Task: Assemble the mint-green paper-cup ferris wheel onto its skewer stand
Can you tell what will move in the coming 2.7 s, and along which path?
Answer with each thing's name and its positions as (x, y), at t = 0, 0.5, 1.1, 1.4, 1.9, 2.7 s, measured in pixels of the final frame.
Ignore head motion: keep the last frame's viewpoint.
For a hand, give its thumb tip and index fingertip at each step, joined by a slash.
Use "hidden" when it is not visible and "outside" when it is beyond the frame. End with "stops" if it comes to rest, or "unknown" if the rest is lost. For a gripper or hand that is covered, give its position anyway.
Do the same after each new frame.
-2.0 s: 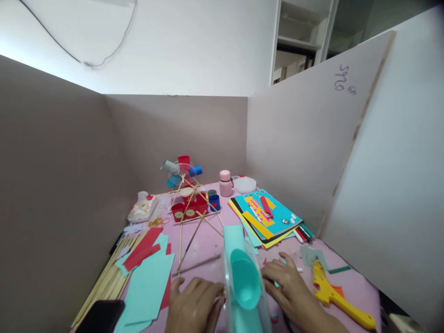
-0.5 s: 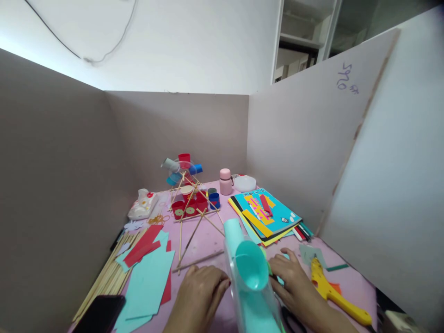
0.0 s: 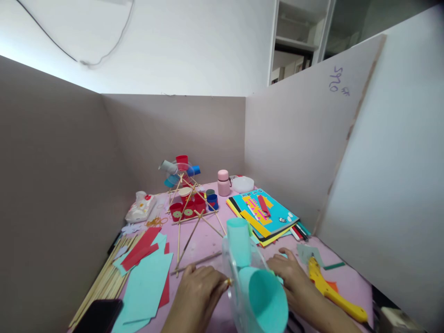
left hand: (229, 283)/(226, 295) (228, 282)/(224, 295) (222, 280)/(218, 293) (222, 282)/(216, 294) (225, 278)/(219, 295) (232, 286)/(226, 294)
right hand: (264, 277)/(262, 285) (266, 275)/(265, 288) (261, 274)/(261, 280) (261, 275)/(261, 282) (261, 273)/(259, 281) (267, 289)/(269, 300)

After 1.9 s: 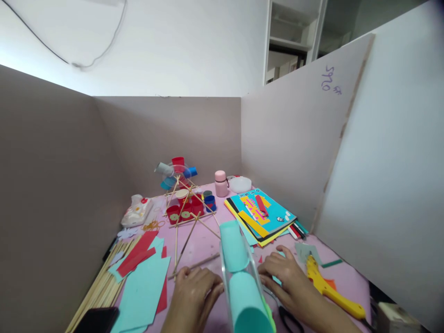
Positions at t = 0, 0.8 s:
left hand: (222, 282)/(217, 299) (229, 290)/(224, 298)
right hand: (259, 275)/(257, 283) (265, 291)/(267, 302)

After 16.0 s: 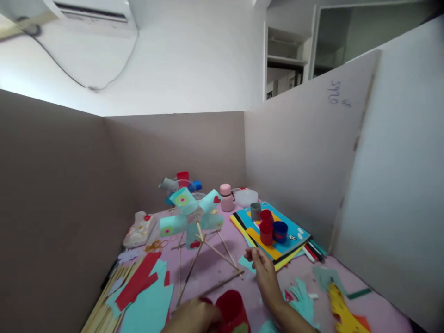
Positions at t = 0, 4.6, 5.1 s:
multicolored cup ferris wheel model: (180, 186) (155, 182) (134, 170)

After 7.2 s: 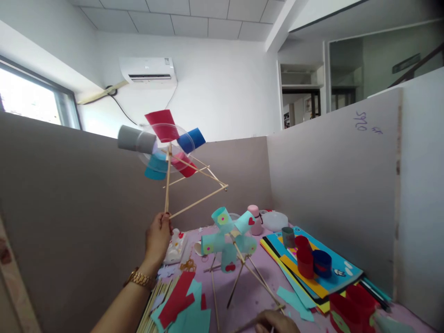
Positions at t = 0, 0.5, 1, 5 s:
multicolored cup ferris wheel model: (169, 159) (174, 157) (219, 146) hidden
left hand: (169, 212)/(171, 217) (170, 218)/(173, 228) (200, 218)/(203, 228) (196, 251)/(193, 250)

